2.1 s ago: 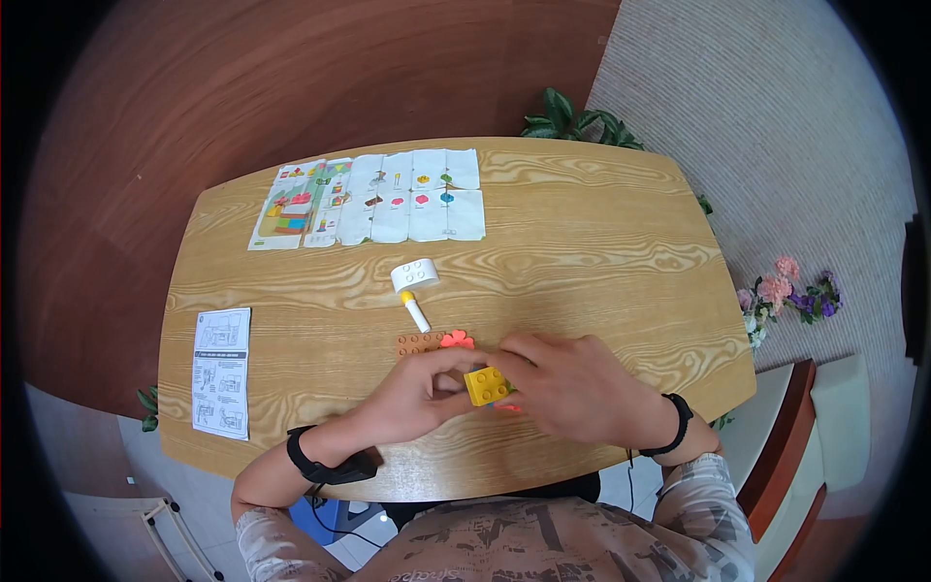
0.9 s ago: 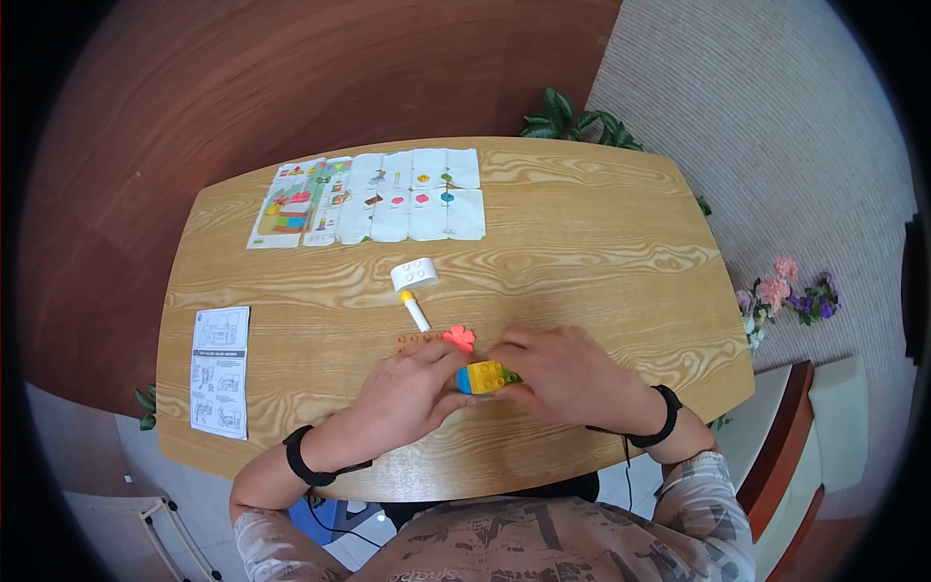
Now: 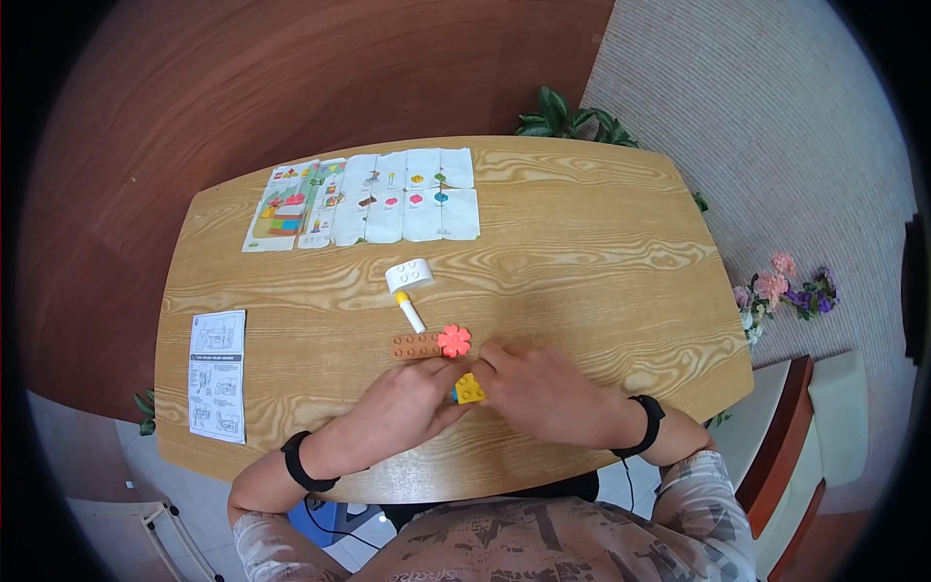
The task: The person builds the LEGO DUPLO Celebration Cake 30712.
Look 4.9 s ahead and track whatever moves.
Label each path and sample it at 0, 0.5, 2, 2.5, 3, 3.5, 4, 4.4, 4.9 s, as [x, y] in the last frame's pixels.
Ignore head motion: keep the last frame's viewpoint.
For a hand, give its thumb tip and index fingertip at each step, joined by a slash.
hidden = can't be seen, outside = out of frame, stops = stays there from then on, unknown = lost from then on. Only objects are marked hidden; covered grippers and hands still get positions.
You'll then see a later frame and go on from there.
brown 2x4 plate: [416, 345] [416, 345] [427, 363] [426, 358] [425, 351] [431, 348] [442, 351] [453, 355] [487, 387]
white toy candle with yellow flame: [409, 311] [409, 311] [431, 346] [424, 343] [423, 336] [428, 334] [436, 348] [511, 312] [514, 313]
left hand: [465, 410]/[466, 367] [463, 408]/[464, 367] [421, 381]/[418, 342] [428, 374]/[413, 340] [428, 361]/[408, 341] [431, 356]/[409, 346] [441, 361]/[416, 349] [454, 374]/[435, 344] [483, 387]/[481, 359]
right hand: [498, 394]/[492, 373] [488, 397]/[485, 373] [488, 362]/[493, 318] [475, 354]/[479, 315] [474, 354]/[480, 318] [448, 357]/[447, 330] [438, 363]/[454, 341] [532, 324]/[548, 315] [535, 324]/[552, 315]

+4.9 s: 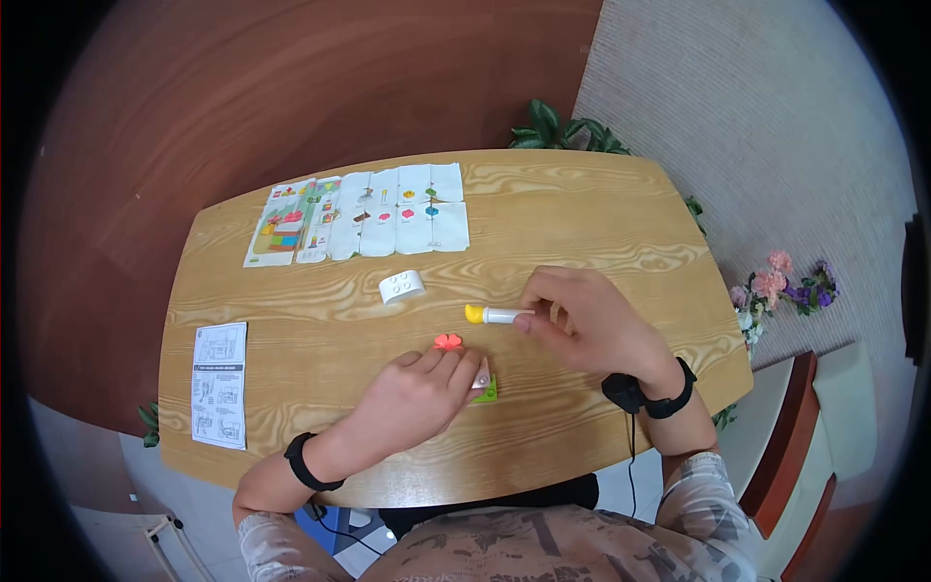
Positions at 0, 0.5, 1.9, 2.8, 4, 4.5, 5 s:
brown 2x4 plate: [474, 388] hidden hidden hidden hidden [456, 370] [457, 365]
white toy candle with yellow flame: [495, 314] [482, 329] [479, 333] [478, 336] [473, 368] [477, 358] [494, 339]
left hand: [472, 390]/[468, 362] [465, 400]/[479, 370] [461, 392]/[478, 367] [454, 381]/[470, 356] [458, 382]/[462, 363] [453, 385]/[460, 351] [451, 385]/[454, 353]
right hand: [516, 325]/[534, 316] [505, 336]/[520, 325] [501, 339]/[517, 329] [500, 342]/[516, 331] [494, 376]/[494, 365] [499, 369]/[477, 357] [495, 347]/[489, 339]

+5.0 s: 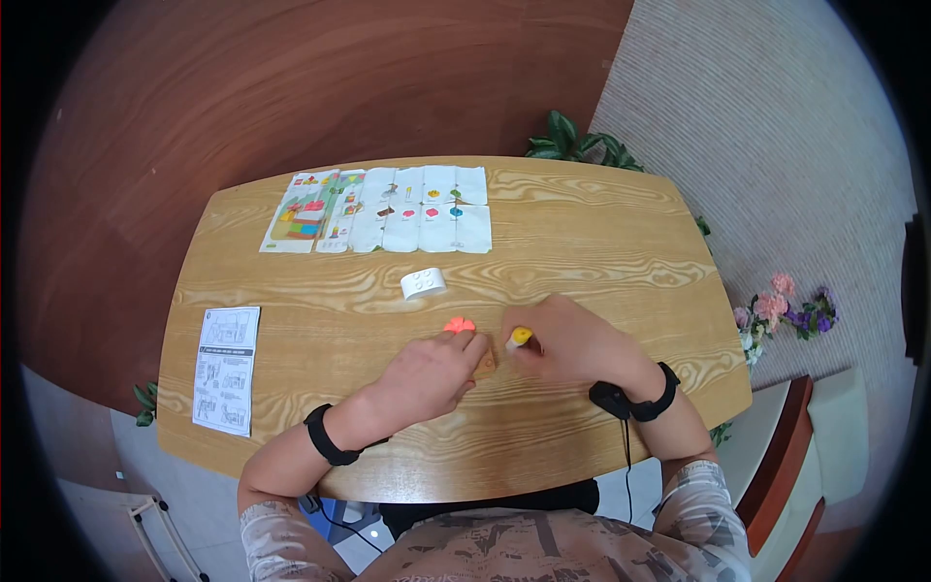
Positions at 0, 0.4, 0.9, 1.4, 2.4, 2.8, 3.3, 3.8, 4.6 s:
coral pink flower piece: [460, 326] [460, 326] [460, 326] [423, 332] hidden hidden [473, 341] [482, 353] [479, 352]
white toy candle with yellow flame: [518, 339] [513, 275] [506, 344] [503, 355] [520, 321] [523, 311] [536, 309] stops
left hand: [470, 382]/[476, 351] [469, 384]/[475, 350] [470, 382]/[480, 347] [472, 383]/[477, 348] [435, 345]/[467, 310] [420, 349]/[425, 329] [466, 366]/[456, 347] [481, 379]/[480, 352] [481, 372]/[478, 347]
right hand: [519, 347]/[513, 339] [513, 289]/[509, 284] [514, 349]/[477, 324] [508, 351]/[477, 333] [526, 331]/[512, 311] [517, 322]/[502, 308] [502, 324]/[514, 317] [498, 328]/[515, 319] [498, 320]/[516, 320]

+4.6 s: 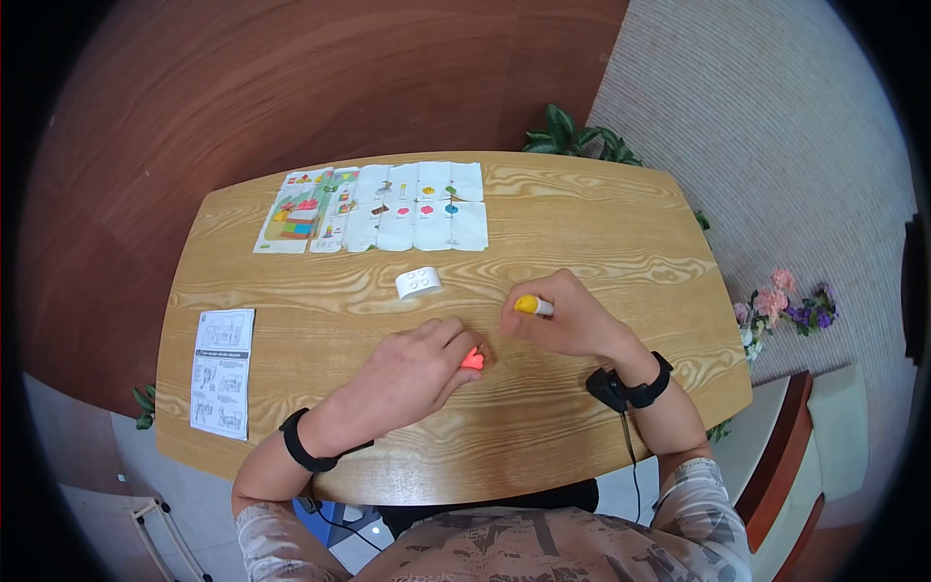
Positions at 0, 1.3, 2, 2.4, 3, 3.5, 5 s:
coral pink flower piece: [473, 359] [475, 362] [456, 321] [419, 349] [430, 365] [437, 376] [436, 375]
white toy candle with yellow flame: [534, 306] [436, 304] [489, 287] [526, 346] [493, 386] [492, 392] [486, 394]
white rounded brick: [417, 282] [419, 294] [463, 268] [487, 315] [464, 354] stops
left hand: [477, 376]/[474, 349] [479, 378]/[467, 352] [455, 333]/[448, 310] [447, 336]/[425, 332] [454, 382]/[432, 355] stops
right hand: [494, 322]/[513, 321] [443, 298]/[421, 288] [499, 283]/[462, 256] [529, 337]/[482, 291] [499, 365]/[470, 324] [500, 370]/[471, 327] [495, 376]/[468, 328]

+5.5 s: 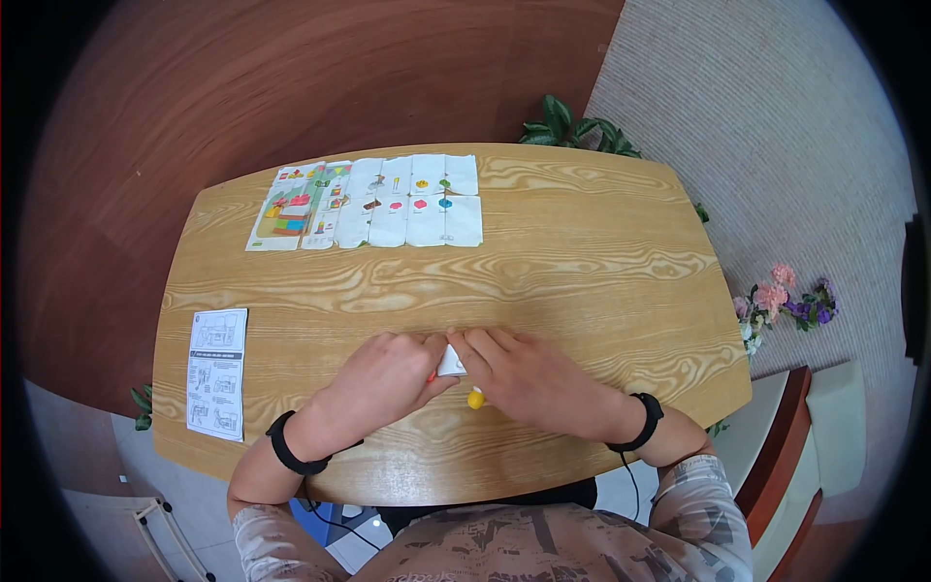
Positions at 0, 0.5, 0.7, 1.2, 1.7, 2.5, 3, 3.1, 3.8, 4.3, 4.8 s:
coral pink flower piece: [432, 377] [417, 361] [440, 345] [448, 356] stops
white toy candle with yellow flame: [476, 397] [475, 394] [474, 393] [473, 383] [473, 380] [474, 382] [474, 387] [473, 387] [475, 386] [496, 350] [494, 343]
white rounded brick: [451, 362] [446, 360] [451, 363] [465, 365] [449, 378] [452, 379] [445, 386] [444, 387] [449, 384] [457, 378] [457, 378]
left hand: [451, 382]/[429, 359] [448, 376]/[425, 349] [454, 367]/[443, 341] [455, 368]/[453, 350] [463, 367]/[456, 340] [461, 366]/[460, 341] [458, 372]/[459, 347] stops
right hand: [487, 379]/[458, 331] [484, 378]/[448, 332] [485, 377]/[452, 337] [493, 374]/[467, 341] [489, 372]/[473, 342] [490, 373]/[480, 345] [486, 378]/[471, 345] [486, 377]/[472, 348] [493, 375]/[479, 346] [508, 353]/[484, 327] [482, 361]/[491, 332]

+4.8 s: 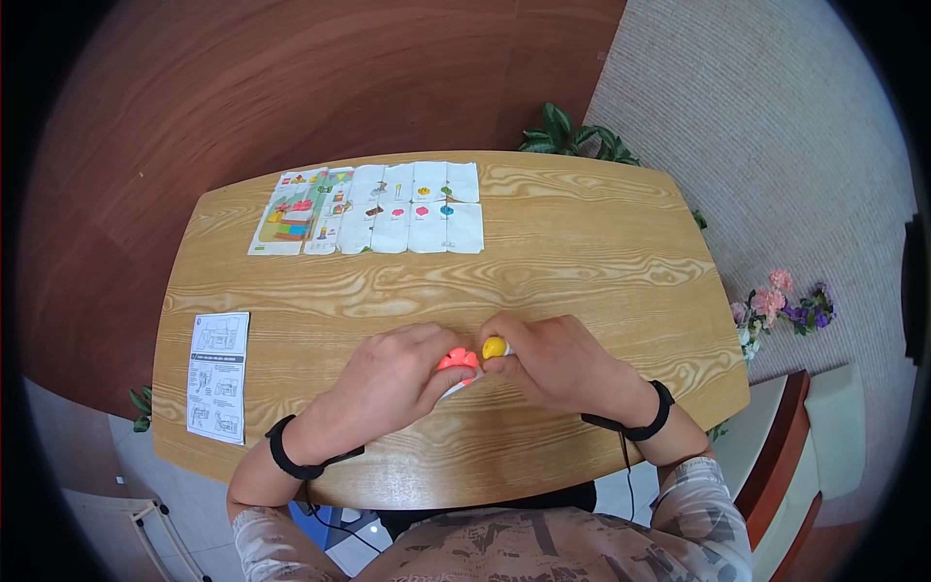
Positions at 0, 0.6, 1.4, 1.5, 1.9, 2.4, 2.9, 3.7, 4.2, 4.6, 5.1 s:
white toy candle with yellow flame: [496, 348] [492, 343] [488, 348] [488, 348] [486, 354] [486, 355] [513, 373] [507, 381] [476, 377] stops
left hand: [466, 373]/[461, 354] [462, 373]/[456, 357] [457, 377]/[451, 361] [456, 378]/[451, 362] [461, 376]/[450, 363] [467, 374]/[453, 359] [462, 364]/[441, 346] [462, 366]/[457, 344] [466, 373]/[463, 338] [465, 372]/[462, 331] [460, 366]/[463, 309]
right hand: [484, 365]/[493, 337] [486, 362]/[499, 341] [485, 366]/[498, 347] [484, 367]/[497, 346] [484, 369]/[493, 351] [484, 371]/[494, 354] [491, 390]/[498, 364] [489, 392]/[496, 373] [482, 396]/[485, 379] stops

